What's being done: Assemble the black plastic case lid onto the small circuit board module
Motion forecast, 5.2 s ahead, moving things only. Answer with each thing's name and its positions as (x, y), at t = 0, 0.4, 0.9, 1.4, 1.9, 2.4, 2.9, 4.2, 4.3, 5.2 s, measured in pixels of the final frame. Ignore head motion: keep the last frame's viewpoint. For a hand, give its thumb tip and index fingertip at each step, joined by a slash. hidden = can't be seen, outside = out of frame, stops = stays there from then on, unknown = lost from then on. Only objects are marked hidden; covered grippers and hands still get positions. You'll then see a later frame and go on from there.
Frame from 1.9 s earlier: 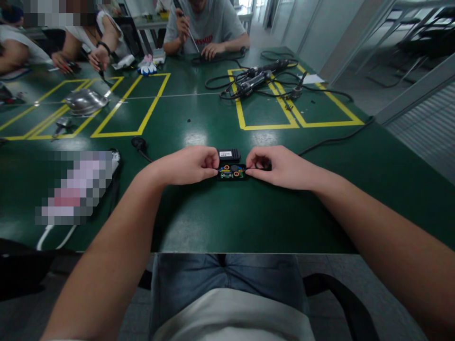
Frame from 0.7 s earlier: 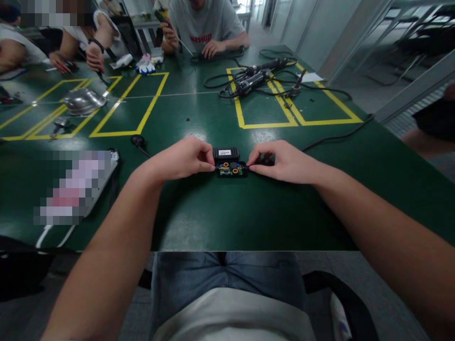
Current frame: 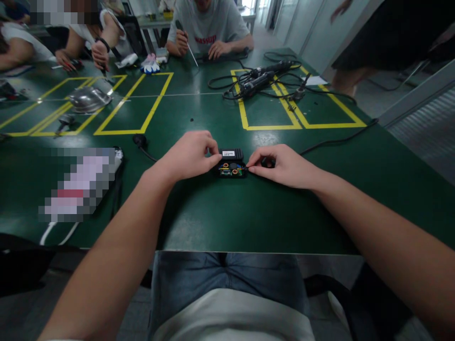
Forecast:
black plastic case lid with white label: (230, 154) (231, 154) (228, 152) (228, 152) (227, 152) (227, 152) (227, 152) (228, 152) (228, 152) (233, 165)
left hand: (217, 158)/(216, 161) (222, 156)/(231, 154) (221, 155)/(227, 152) (221, 157)/(226, 154) (215, 168)/(212, 170) (210, 167)/(211, 172) (212, 168)/(213, 172) (227, 155)/(233, 151) (227, 154)/(233, 149) (231, 171)/(239, 164)

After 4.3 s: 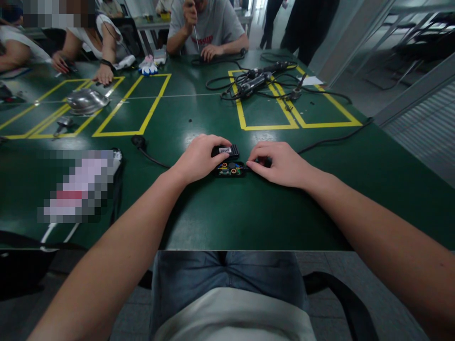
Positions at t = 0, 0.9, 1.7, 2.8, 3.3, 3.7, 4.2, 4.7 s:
black plastic case lid with white label: (227, 152) (232, 165) stops
left hand: (226, 154)/(232, 149) (230, 171)/(238, 163) (232, 173)/(240, 164) stops
right hand: (246, 165)/(249, 170) (248, 168)/(242, 164) (246, 168)/(248, 169) (247, 170)/(247, 170) (249, 172)/(247, 170) (249, 173)/(247, 168) (245, 173)/(242, 162) (245, 173)/(241, 163)

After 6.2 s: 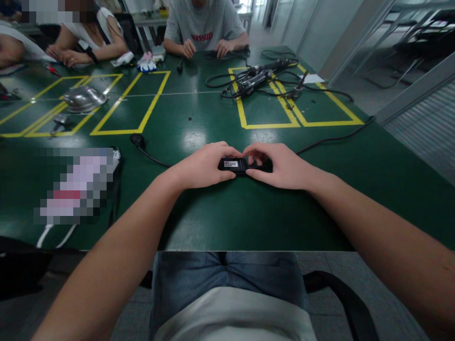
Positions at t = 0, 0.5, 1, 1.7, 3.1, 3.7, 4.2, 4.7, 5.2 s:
black plastic case lid with white label: (232, 165) (232, 164) (224, 146) (225, 152) (225, 152) (226, 154) (234, 166) stops
left hand: (231, 175)/(242, 160) (233, 173)/(240, 158) (222, 154)/(226, 146) (217, 166)/(214, 166) (210, 170)/(209, 172) (216, 157)/(226, 145) (224, 172)/(235, 164) (225, 173)/(235, 164) (229, 174)/(240, 168)
right hand: (246, 173)/(241, 162) (250, 172)/(244, 164) (250, 171)/(248, 167) (244, 171)/(245, 169) (246, 168)/(249, 171) (249, 172)/(248, 169) (252, 175)/(243, 159) (242, 177)/(240, 166) (242, 177)/(240, 166)

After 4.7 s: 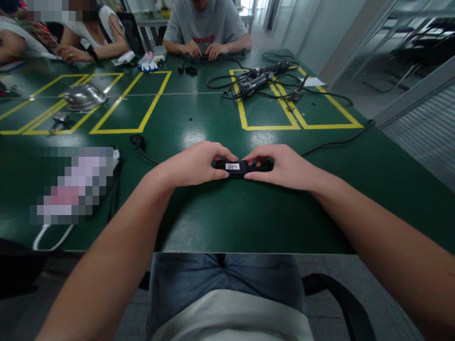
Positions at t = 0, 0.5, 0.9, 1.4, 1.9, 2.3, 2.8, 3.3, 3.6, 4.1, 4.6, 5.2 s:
black plastic case lid with white label: (234, 168) (234, 167) (233, 168) (233, 167) (233, 167) (233, 167) (234, 165) (227, 150) (226, 153) stops
left hand: (226, 174)/(235, 165) (230, 175)/(240, 169) (229, 176)/(239, 169) (228, 177)/(239, 166) (227, 177)/(238, 165) (227, 176)/(239, 164) (228, 175)/(240, 162) (223, 159)/(230, 150) (216, 157)/(224, 149) (215, 173)/(216, 173) (216, 173)/(215, 173) (210, 170)/(213, 172)
right hand: (243, 178)/(241, 168) (243, 178)/(240, 167) (241, 179)/(240, 168) (241, 179)/(240, 169) (239, 180)/(237, 169) (239, 180)/(238, 168) (239, 181)/(238, 166) (239, 181)/(237, 151) (243, 176)/(249, 167) (244, 172)/(245, 171) (244, 172)/(244, 172) (247, 171)/(250, 173)

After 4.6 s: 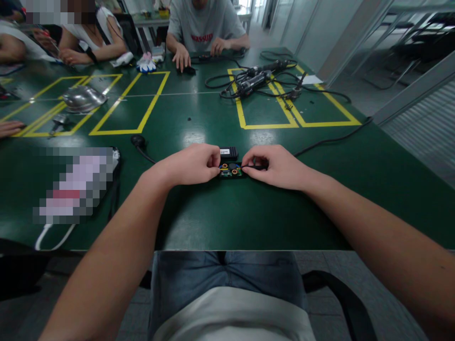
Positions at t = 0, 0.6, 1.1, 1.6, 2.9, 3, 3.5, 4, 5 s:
black plastic case lid with white label: (227, 152) (227, 152) (227, 152) (225, 153) (231, 167) stops
left hand: (215, 172)/(214, 172) (208, 169)/(211, 171) (216, 162)/(219, 162) (220, 157)/(226, 152) (225, 173)/(234, 164) (225, 173)/(234, 164) (225, 174)/(235, 163) (227, 177)/(234, 164) (233, 178)/(230, 169)

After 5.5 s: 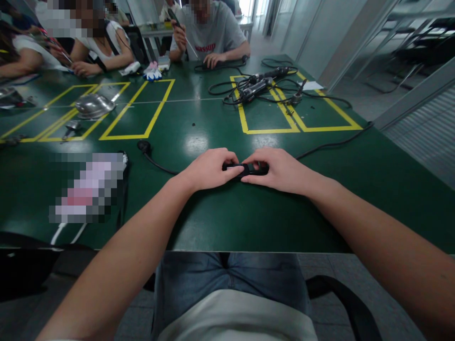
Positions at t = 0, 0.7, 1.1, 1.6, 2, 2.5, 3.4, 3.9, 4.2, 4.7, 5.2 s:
left hand: (242, 168)/(236, 170) (241, 169)/(237, 170) (242, 169)/(238, 170) (243, 170)/(239, 169) (242, 170)/(239, 169) (243, 169)/(237, 170) (242, 182)/(239, 172) stops

